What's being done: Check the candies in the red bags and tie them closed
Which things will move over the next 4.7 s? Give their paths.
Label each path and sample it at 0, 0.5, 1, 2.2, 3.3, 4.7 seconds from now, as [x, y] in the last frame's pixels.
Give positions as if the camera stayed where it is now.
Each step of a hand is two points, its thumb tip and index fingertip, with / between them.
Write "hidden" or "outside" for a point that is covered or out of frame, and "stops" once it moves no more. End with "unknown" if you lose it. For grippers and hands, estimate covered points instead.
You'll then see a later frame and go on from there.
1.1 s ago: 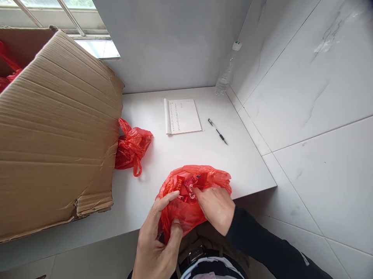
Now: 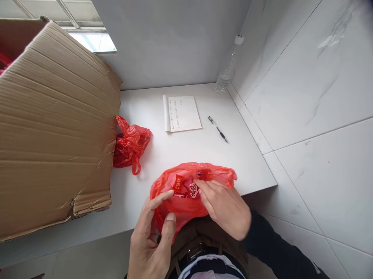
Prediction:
red plastic bag of candies: [189, 192] [187, 195] [192, 222] [195, 223] [188, 219] [184, 186]
left hand: [170, 212]/[169, 194] [153, 221]/[153, 196] [130, 236]/[140, 217] [161, 198]/[174, 206] [167, 210]/[192, 203] [185, 201]/[185, 182]
right hand: [205, 193]/[194, 181] [235, 173]/[229, 163] [289, 182]/[269, 177] [227, 192]/[216, 196] [193, 183]/[180, 186] [190, 193]/[185, 189]

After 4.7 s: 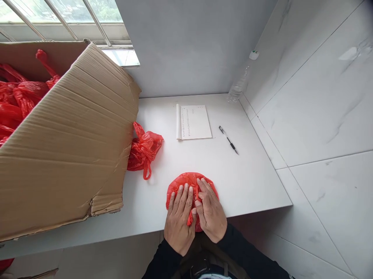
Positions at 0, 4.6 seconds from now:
red plastic bag of candies: [192, 195] outside
red plastic bag of candies: [144, 150] [138, 176]
left hand: [192, 210]/[194, 190] [127, 211]/[134, 191]
right hand: [198, 203]/[193, 198] [167, 181]/[166, 181]

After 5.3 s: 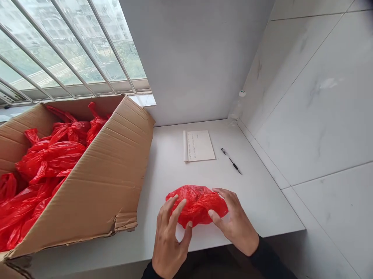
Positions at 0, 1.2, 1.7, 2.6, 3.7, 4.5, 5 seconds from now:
red plastic bag of candies: [196, 205] [186, 209] [188, 213] [180, 216] [184, 218] [191, 214] [191, 215]
left hand: [185, 220]/[185, 201] [166, 231]/[160, 221] [168, 225]/[158, 210] [154, 210]/[158, 204] unknown
right hand: [213, 210]/[213, 192] [209, 227]/[197, 217] [203, 216]/[203, 218] [192, 209]/[188, 196] [193, 219]/[181, 209] [198, 208]/[194, 202] [201, 216]/[199, 209]

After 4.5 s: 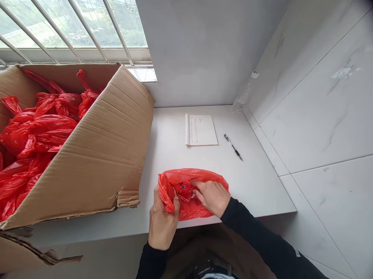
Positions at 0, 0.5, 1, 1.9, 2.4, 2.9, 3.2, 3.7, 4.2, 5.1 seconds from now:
left hand: [175, 195]/[171, 187] [177, 195]/[169, 185] [177, 195]/[170, 186] [178, 195]/[171, 188] [182, 193]/[174, 182] [180, 197]/[176, 185] [178, 198]/[165, 179] [175, 196]/[163, 180] [178, 197]/[169, 182] [175, 197]/[167, 183]
right hand: [198, 189]/[194, 184] [200, 196]/[198, 190] [215, 191]/[210, 193] [205, 188]/[205, 191] [212, 188]/[207, 185] [217, 188]/[213, 187] [195, 193]/[192, 183] [201, 189]/[205, 193] [208, 185]/[205, 178] [198, 192]/[188, 182]

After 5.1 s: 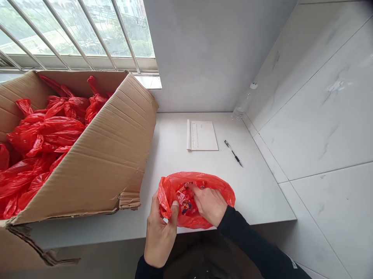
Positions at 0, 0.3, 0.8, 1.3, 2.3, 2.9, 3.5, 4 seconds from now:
red plastic bag of candies: [195, 199] [195, 199] [195, 200] [196, 200] [193, 215] [179, 202] [181, 207] [182, 208]
left hand: [176, 200]/[168, 186] [177, 201]/[169, 186] [177, 203]/[169, 189] [171, 206]/[166, 188] [201, 206]/[201, 193] [191, 194]/[191, 199] [182, 190]/[184, 199] [171, 195]/[179, 187]
right hand: [198, 196]/[188, 186] [201, 197]/[194, 187] [214, 200]/[210, 200] [214, 198]/[208, 184] [193, 200]/[189, 186] [181, 192]/[173, 190] [186, 188]/[180, 182] [187, 188]/[176, 188]

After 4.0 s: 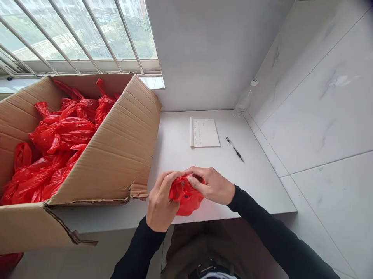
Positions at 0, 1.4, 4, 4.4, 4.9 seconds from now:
red plastic bag of candies: [186, 196] [186, 193] [147, 180] [129, 149] [129, 149]
black pen: [235, 149] [235, 149] [227, 151] [224, 140] [222, 137]
left hand: [176, 185]/[183, 177] [170, 205]/[169, 186] [129, 179]/[133, 178] [129, 152]/[108, 143] [184, 146]/[183, 136]
right hand: [190, 179]/[181, 179] [205, 168]/[204, 172] [227, 156]/[228, 157] [210, 139]/[212, 142] [211, 130]/[211, 132]

